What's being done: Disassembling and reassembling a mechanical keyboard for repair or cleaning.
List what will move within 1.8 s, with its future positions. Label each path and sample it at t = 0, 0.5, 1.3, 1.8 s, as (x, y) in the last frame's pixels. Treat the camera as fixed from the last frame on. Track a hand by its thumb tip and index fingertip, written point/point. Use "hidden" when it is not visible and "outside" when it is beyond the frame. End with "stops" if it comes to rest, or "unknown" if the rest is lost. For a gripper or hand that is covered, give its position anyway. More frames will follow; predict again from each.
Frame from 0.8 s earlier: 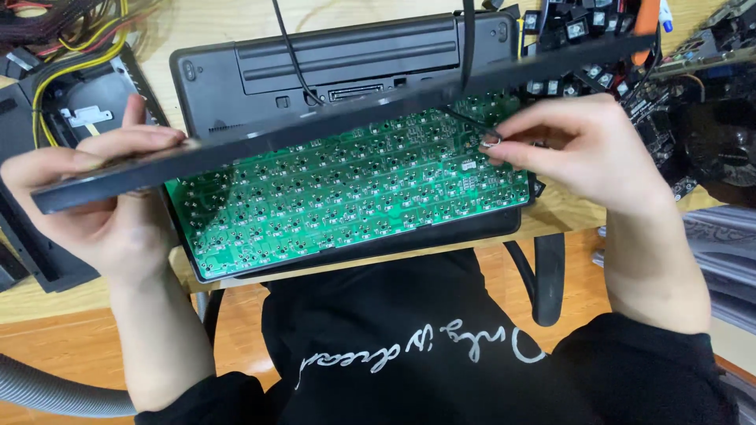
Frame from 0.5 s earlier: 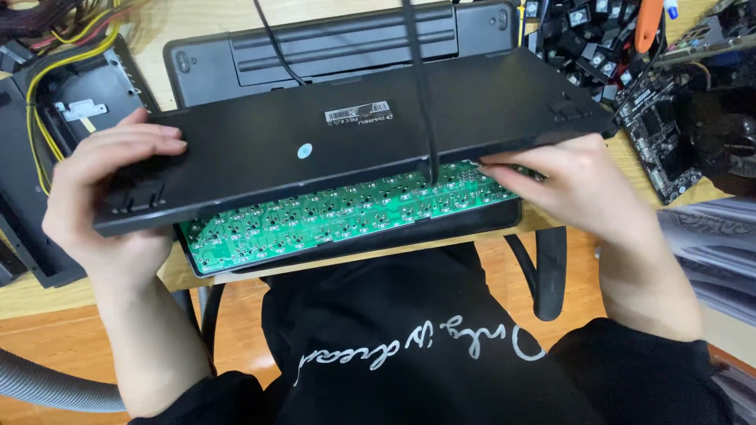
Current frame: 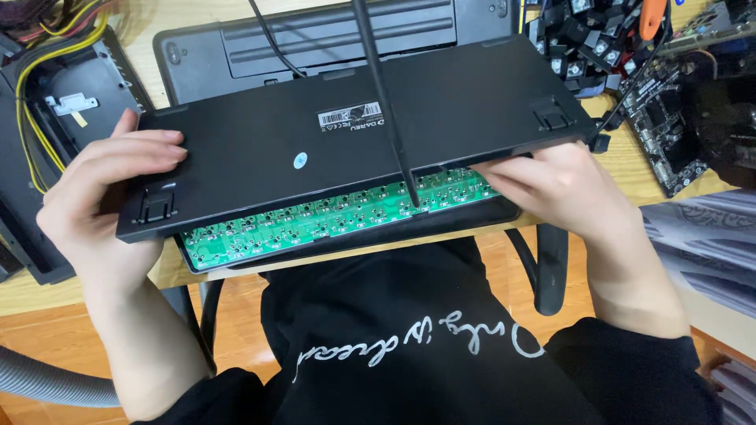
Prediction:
black keyboard bottom case with cable: (352, 133) (360, 130) (370, 133) (375, 136)
left hand: (171, 165)/(166, 160) (171, 218)/(153, 162) (441, 182)/(457, 159) (439, 185)/(462, 154)

